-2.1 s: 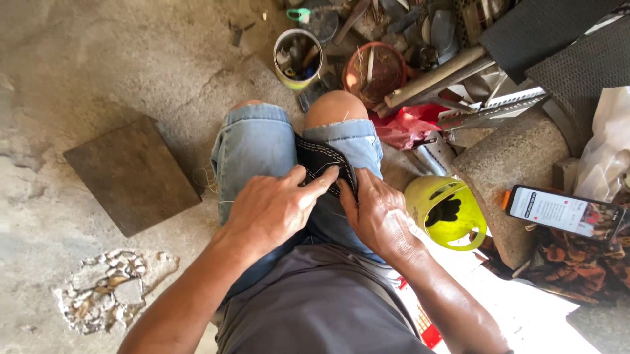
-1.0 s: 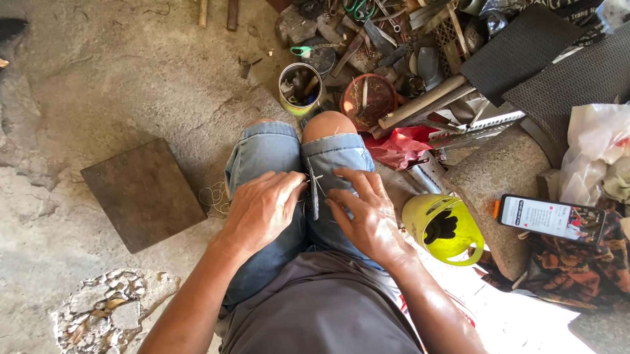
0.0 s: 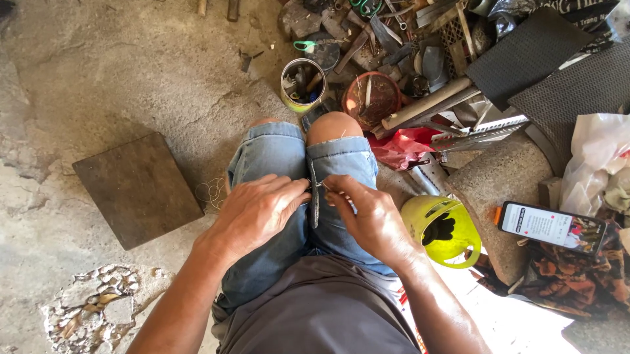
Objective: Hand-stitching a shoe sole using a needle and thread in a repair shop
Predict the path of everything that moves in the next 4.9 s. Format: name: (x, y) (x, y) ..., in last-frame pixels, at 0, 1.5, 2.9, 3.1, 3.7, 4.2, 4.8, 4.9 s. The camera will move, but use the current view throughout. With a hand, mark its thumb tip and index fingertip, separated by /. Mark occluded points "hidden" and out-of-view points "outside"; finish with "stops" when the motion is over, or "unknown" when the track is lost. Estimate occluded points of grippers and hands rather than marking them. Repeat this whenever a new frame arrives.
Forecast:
black shoe sole with white stitching: (314, 194) (323, 187) (332, 177) (334, 177) (337, 177) (338, 175) (332, 178) (332, 179)
stitching awl needle: (315, 187) hidden (223, 248) (118, 268) (245, 247) (349, 229) (350, 247) (351, 249)
white sewing thread: (323, 187) (264, 213) (293, 213) (257, 209) (274, 204) (274, 212) stops
left hand: (305, 194)/(308, 187) (325, 209)/(324, 206) (258, 252)/(260, 249) (141, 271)/(142, 278) (145, 220)/(135, 206) (340, 220)/(346, 201) (342, 239)/(355, 201) (348, 230)/(356, 201)
right hand: (331, 198)/(325, 186) (333, 216)/(339, 203) (374, 195)/(372, 213) (377, 193)/(374, 212) (387, 199)/(377, 221) (377, 208)/(367, 217) (400, 192)/(399, 178) (384, 193)/(385, 176)

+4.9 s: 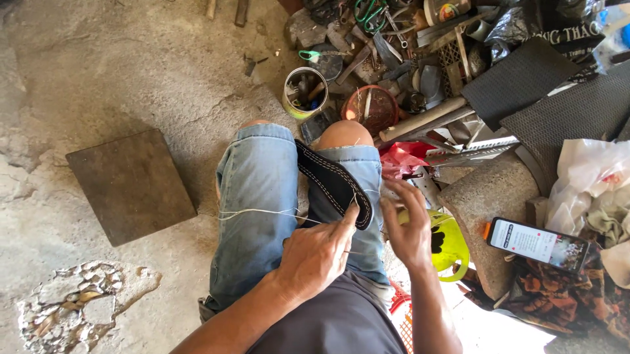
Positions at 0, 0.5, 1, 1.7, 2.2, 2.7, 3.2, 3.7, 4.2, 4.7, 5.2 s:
black shoe sole with white stitching: (335, 183) (332, 180) (334, 180) (335, 179) (342, 178) (339, 175) (338, 175) (338, 175) (327, 184) (339, 175) (329, 201)
stitching awl needle: (349, 253) (351, 256) (352, 252) (354, 249) (326, 189) (370, 199) (371, 197) (367, 197) (334, 189) hidden hidden
white sewing thread: (274, 212) (275, 213) (275, 213) (276, 212) (287, 202) stops
left hand: (347, 234)/(357, 206) (343, 242)/(358, 211) (344, 241)/(360, 211) (347, 240)/(361, 211) (306, 213)/(317, 194) (343, 226)/(364, 208) (344, 224)/(364, 205) (340, 222)/(364, 201) (309, 204)/(334, 189) (335, 204)/(354, 180) (313, 205)/(319, 198)
right hand: (384, 201)/(385, 184) (379, 194)/(379, 199) (435, 226)/(431, 241) (359, 235)/(382, 238) (388, 209)/(385, 219) (380, 201)/(374, 213) (379, 200)/(375, 213) (377, 206)/(381, 218) (334, 203)/(351, 213) (352, 202)/(365, 205) (412, 177)/(423, 162)

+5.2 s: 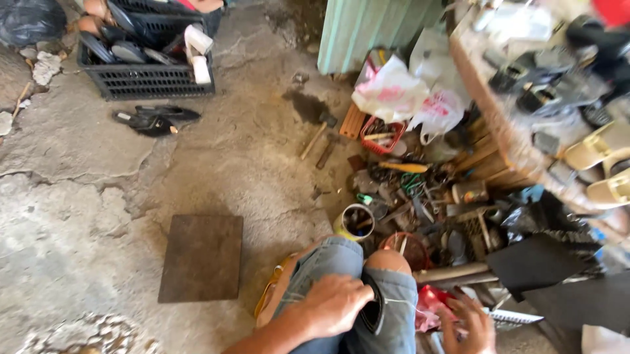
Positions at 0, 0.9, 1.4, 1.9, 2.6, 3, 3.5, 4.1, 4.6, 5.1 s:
black shoe sole with white stitching: (373, 305) (366, 309) (363, 298) (362, 289) (360, 288) (360, 288) (364, 294) (373, 290) stops
stitching awl needle: hidden hidden hidden (361, 286) (297, 289) (337, 283) (331, 291) (325, 301) hidden hidden
white sewing thread: (396, 302) (290, 300) (326, 293) (368, 284) (333, 277) (346, 273) (318, 287) (303, 296) (328, 294) (282, 296)
left hand: (360, 304)/(366, 299) (357, 301)/(357, 302) (353, 295)/(352, 295) (349, 291)/(351, 290) (311, 296)/(289, 303) (339, 288)/(341, 282) (371, 321)/(366, 323) (378, 297)/(376, 291) (268, 302)/(266, 300) (77, 281)/(72, 271)
right hand: (440, 310)/(451, 299) (380, 309)/(376, 301) (373, 307)/(374, 296) (370, 303)/(371, 286) (374, 305)/(371, 300) (369, 312)/(374, 308) (369, 312)/(371, 297) (398, 320)/(394, 324) (412, 313)/(411, 331) (409, 313)/(408, 328)

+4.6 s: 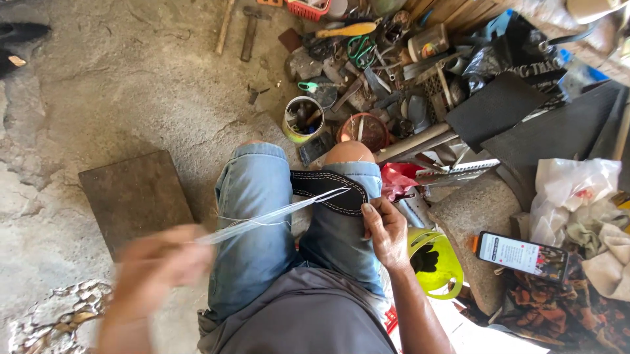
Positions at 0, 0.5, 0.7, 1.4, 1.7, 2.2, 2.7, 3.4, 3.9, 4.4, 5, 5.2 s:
stitching awl needle: hidden hidden hidden (349, 241) (353, 241) (351, 239) (352, 236) (353, 230) (336, 202) (358, 203) (357, 204) (347, 202)
white sewing thread: (274, 214) (252, 212) (260, 211) (259, 210) (260, 211) (260, 206) (260, 205) (259, 209) (268, 209) stops
left hand: (200, 248)/(203, 244) outside (143, 207)/(133, 199) (342, 228)/(352, 208) (341, 228)/(352, 207) (342, 227)/(354, 208) (345, 226)/(359, 210) (342, 223)/(356, 209) (319, 233)/(326, 202) (337, 227)/(353, 209) (336, 227)/(354, 209) (325, 225)/(344, 207)
right hand: (366, 206)/(369, 223) (364, 206)/(366, 220) (365, 207)/(366, 221) (382, 203)/(381, 204) (391, 209)/(399, 206) (365, 209)/(364, 203) (409, 231)/(396, 213) (355, 238)/(375, 237) (365, 221)/(385, 233) (366, 212)/(366, 221) (364, 214)/(369, 224) (354, 212)/(364, 225)

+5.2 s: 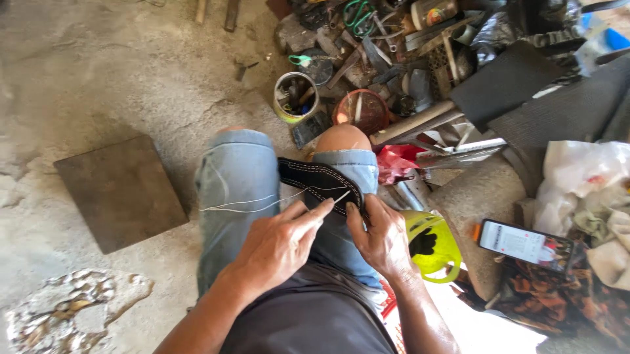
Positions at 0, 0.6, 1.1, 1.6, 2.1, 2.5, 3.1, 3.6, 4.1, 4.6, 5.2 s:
black shoe sole with white stitching: (323, 183) (308, 184) (309, 183) (305, 188) (304, 189) (306, 189) (301, 193) (301, 193) (301, 193) (323, 179) (319, 183)
stitching awl needle: (341, 198) (319, 184) (310, 185) (301, 187) (298, 191) (302, 192) (271, 196) (259, 204) (234, 219) hidden hidden
white sewing thread: (254, 206) (254, 206) (254, 206) (326, 198) (323, 191) (318, 204) (291, 191) (274, 199) (262, 197) (231, 208) (255, 208)
left hand: (317, 223)/(338, 202) (293, 203)/(321, 184) (303, 199)/(329, 183) (286, 197)/(299, 187) (287, 194)/(290, 199) (293, 194)/(292, 201) (288, 205)/(254, 213) (262, 211)/(245, 229) (251, 212)/(255, 219) (308, 204)/(311, 186) (334, 222)/(323, 233)
right hand: (349, 206)/(360, 219) (319, 203)/(330, 204) (320, 207)/(334, 206) (372, 206)/(374, 196) (342, 194)/(346, 191) (349, 204)/(341, 204) (319, 198)/(318, 180) (323, 236)/(317, 235) (295, 220)/(314, 194) (349, 200)/(355, 212) (345, 195)/(352, 205)

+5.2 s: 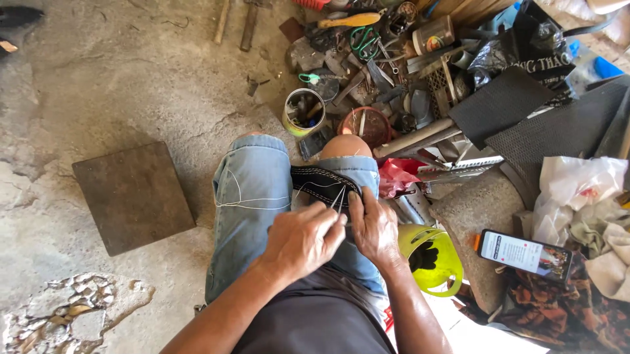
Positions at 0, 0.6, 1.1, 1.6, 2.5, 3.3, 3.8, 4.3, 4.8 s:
stitching awl needle: hidden hidden hidden hidden (344, 245) (350, 243) (356, 238) (330, 208) (363, 195)
white sewing thread: (271, 202) (258, 204) (246, 206) (251, 207) (262, 212) (270, 206) (264, 209) stops
left hand: (343, 218)/(332, 229) (341, 193)/(340, 191) (92, 253)/(97, 269) unknown
right hand: (352, 197)/(358, 208) (356, 196)/(362, 212) (363, 197)/(375, 217) (363, 204)/(367, 223) (378, 207)/(377, 212) (398, 234)/(396, 202) (357, 232)/(364, 223) (372, 213)/(373, 218) (371, 205)/(370, 216)

